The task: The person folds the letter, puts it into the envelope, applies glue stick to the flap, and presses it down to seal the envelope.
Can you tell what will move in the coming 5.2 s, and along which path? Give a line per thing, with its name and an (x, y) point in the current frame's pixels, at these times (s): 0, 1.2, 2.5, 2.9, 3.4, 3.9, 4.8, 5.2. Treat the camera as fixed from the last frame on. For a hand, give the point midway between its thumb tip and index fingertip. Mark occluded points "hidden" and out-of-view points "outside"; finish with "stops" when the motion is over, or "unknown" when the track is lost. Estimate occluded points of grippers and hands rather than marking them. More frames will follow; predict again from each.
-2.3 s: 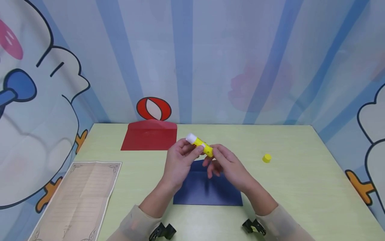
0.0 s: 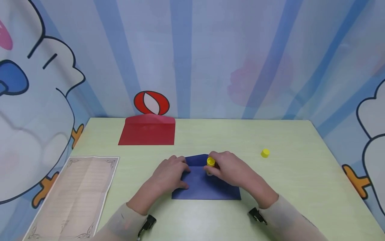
yellow glue stick: (211, 163) (218, 165) (216, 164) (201, 164) (212, 147) (208, 140) (200, 135) (199, 135)
left hand: (189, 175) (189, 175) (189, 176) (189, 175) (189, 174) (207, 144) (199, 132) (198, 132)
right hand: (206, 164) (212, 165) (210, 165) (197, 164) (211, 144) (212, 140) (208, 140) (207, 139)

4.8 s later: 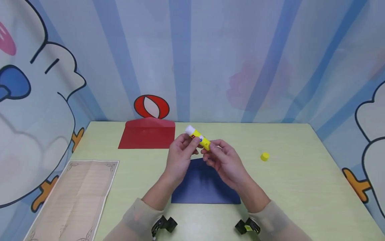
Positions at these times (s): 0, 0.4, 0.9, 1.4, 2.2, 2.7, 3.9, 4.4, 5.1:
yellow glue stick: (199, 139) (198, 139) (199, 138) (199, 138) (198, 138) (196, 138) (196, 140) (200, 145) (201, 148)
yellow glue stick cap: (265, 157) (265, 157) (265, 157) (265, 157) (265, 157) hidden (227, 138) (218, 142) (215, 146)
left hand: (198, 135) (197, 135) (198, 136) (198, 136) (197, 136) (196, 135) (199, 138) (203, 144) (204, 147)
right hand: (207, 143) (206, 143) (207, 144) (207, 143) (206, 143) (244, 141) (222, 139) (213, 142) (210, 145)

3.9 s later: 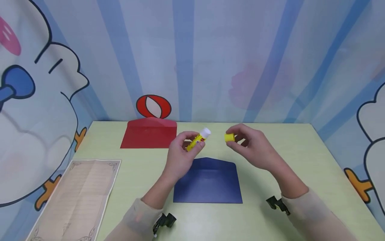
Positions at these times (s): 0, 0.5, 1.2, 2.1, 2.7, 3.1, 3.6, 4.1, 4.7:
yellow glue stick: (198, 140) (201, 144) (202, 147) (209, 147) (265, 147) (272, 158) (271, 158) (271, 159) hidden
yellow glue stick cap: (229, 138) (220, 142) (217, 145) (222, 138) (261, 137) (266, 146) (266, 146) (266, 145) hidden
left hand: (201, 138) (204, 143) (206, 146) (211, 144) (208, 145) (207, 146) (207, 146) (206, 145) (189, 150)
right hand: (224, 138) (215, 142) (212, 145) (214, 139) (253, 136) (260, 146) (258, 146) (257, 143) (235, 148)

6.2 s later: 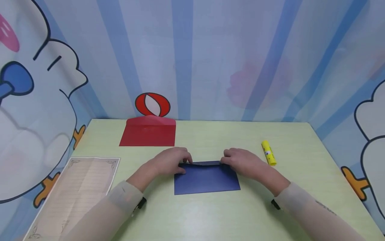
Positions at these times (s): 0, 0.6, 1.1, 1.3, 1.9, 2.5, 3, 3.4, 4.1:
blue envelope: (207, 178) (206, 178) (206, 177) (206, 176) (206, 177) (205, 176) (205, 176) (207, 161) (206, 139)
left hand: (188, 166) (198, 174) (201, 175) (198, 175) (201, 173) (194, 173) (189, 177) (192, 162) (193, 139)
right hand: (223, 161) (213, 168) (211, 171) (216, 170) (209, 171) (213, 171) (217, 176) (219, 162) (217, 139)

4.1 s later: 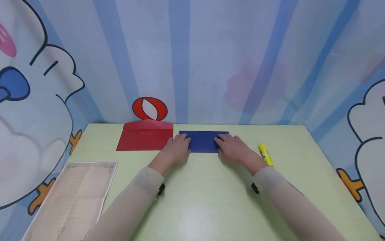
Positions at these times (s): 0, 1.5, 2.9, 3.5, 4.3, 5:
beige letter paper: (73, 204) (73, 204) (82, 201) (93, 194) (173, 164) (202, 150)
left hand: (191, 143) (158, 146) (88, 183) (92, 162) (157, 139) (181, 136)
right hand: (214, 142) (217, 153) (218, 164) (215, 164) (208, 152) (219, 140)

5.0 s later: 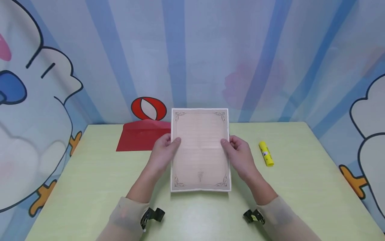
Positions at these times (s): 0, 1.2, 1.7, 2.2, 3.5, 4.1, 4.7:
beige letter paper: (200, 150) (201, 145) (204, 173) (202, 152) (202, 159) (202, 171) (209, 168)
left hand: (181, 136) (184, 141) (194, 157) (189, 144) (189, 144) (197, 152) (193, 162)
right hand: (219, 139) (216, 142) (211, 148) (217, 141) (213, 145) (207, 156) (214, 148)

